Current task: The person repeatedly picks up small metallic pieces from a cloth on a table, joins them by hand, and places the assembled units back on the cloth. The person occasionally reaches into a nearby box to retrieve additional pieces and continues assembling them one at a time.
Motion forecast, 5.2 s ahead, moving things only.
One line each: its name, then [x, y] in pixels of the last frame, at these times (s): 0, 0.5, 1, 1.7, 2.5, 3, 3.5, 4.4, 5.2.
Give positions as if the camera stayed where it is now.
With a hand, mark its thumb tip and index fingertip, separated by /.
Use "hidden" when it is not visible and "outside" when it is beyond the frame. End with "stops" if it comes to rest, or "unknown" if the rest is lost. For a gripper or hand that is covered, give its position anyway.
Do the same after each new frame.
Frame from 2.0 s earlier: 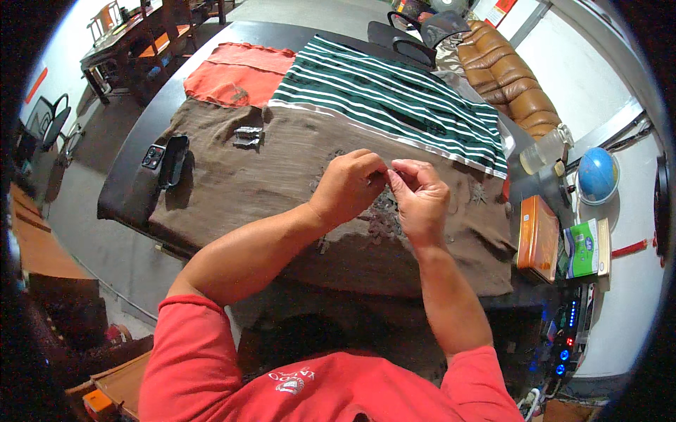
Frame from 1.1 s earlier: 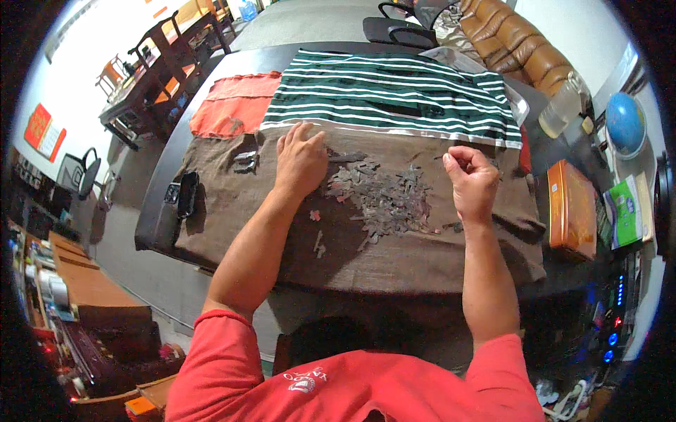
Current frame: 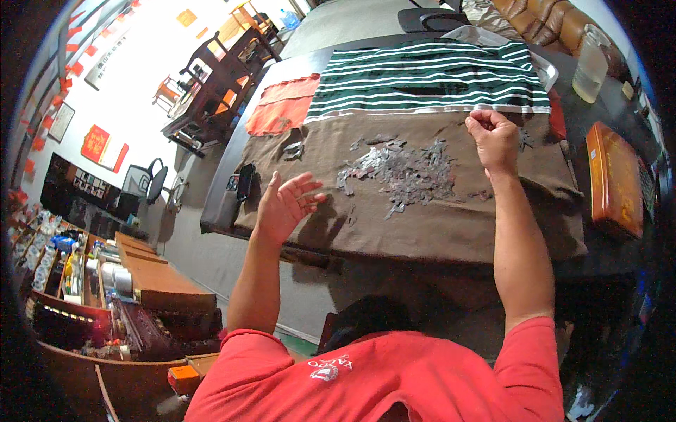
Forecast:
small thin metal piece: [463, 123] [464, 123] [459, 127] [457, 129] [442, 139] [416, 165] [409, 157] [413, 166] [371, 155]
left hand: [287, 176]/[316, 178] [300, 187]/[305, 199] [304, 202]/[294, 198] [324, 236]/[314, 201] [335, 204]/[326, 178] [419, 175]/[420, 187] [405, 160]/[420, 165] [410, 169]/[418, 173] [243, 124]/[248, 124]
right hand: [468, 118]/[470, 116] [470, 119]/[471, 117] [464, 121]/[465, 118] [461, 125]/[462, 123] [446, 137]/[447, 134] [417, 170]/[414, 160] [408, 180]/[406, 147] [412, 180]/[407, 155] [371, 170]/[369, 145]

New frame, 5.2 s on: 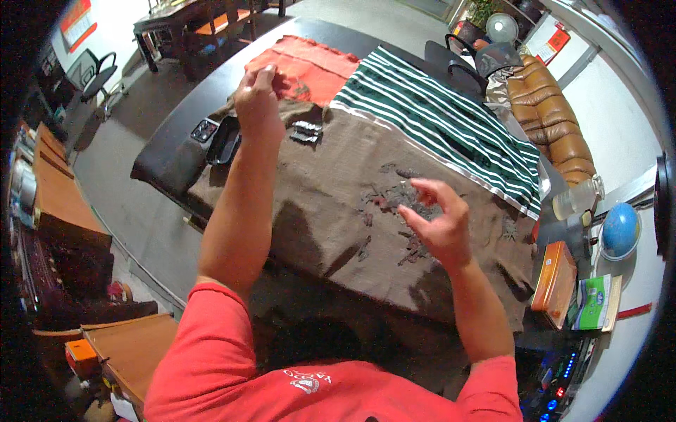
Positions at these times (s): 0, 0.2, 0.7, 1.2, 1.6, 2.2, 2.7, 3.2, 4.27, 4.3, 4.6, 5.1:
small thin metal piece: [416, 196] [359, 151] [324, 133] [316, 133] hidden hidden hidden hidden hidden hidden hidden hidden
elongated gray metal strip: [364, 249] [364, 249] [364, 249] [364, 249] [364, 249] [364, 249] [390, 240] [412, 232] [375, 216] stops
small flat dark metal plate: [471, 265] [471, 265] [471, 265] [471, 265] [471, 265] [471, 265] [471, 265] [471, 265] [471, 265] [471, 265] [451, 266] [458, 238]
left hand: [270, 65]/[275, 68] [265, 63]/[268, 65] [267, 64]/[271, 65] [275, 66]/[281, 69] [329, 75]/[333, 80] [359, 243]/[378, 221] [349, 250]/[353, 230] [398, 237]/[393, 222] [381, 151]/[375, 150] [381, 150]/[374, 149] [381, 149]/[375, 149] [388, 162]/[382, 162]
right hand: [405, 209]/[417, 184] [355, 166]/[364, 139] [321, 147]/[328, 117] [319, 148]/[329, 110] [412, 147]/[425, 124] [459, 221]/[463, 215] [475, 216]/[476, 212] [427, 240]/[430, 225] [491, 222]/[493, 217] [483, 226]/[485, 223] [456, 270]/[463, 263] [460, 243]/[460, 239]

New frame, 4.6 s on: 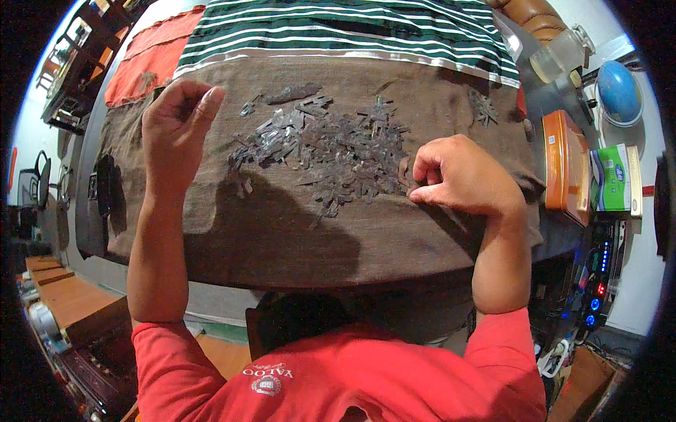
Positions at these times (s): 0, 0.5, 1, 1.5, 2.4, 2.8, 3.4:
small flat dark metal plate: [410, 193] [398, 153] [391, 144] [384, 155] [361, 141] [389, 168] [382, 138]
small dark metal tab: hidden hidden hidden hidden [418, 189] [392, 164] [377, 136]
left hand: [218, 95]/[215, 99] [239, 103]/[235, 106] [296, 121]/[295, 125] [378, 163]/[377, 149] [357, 139]/[352, 124] [379, 182]/[375, 169] [376, 155]/[367, 142]
right hand: [417, 198]/[426, 183] [404, 160]/[402, 153] [399, 153]/[396, 142] [396, 155]/[392, 147] [424, 187]/[425, 180] [396, 169]/[400, 174] [420, 121]/[429, 143]

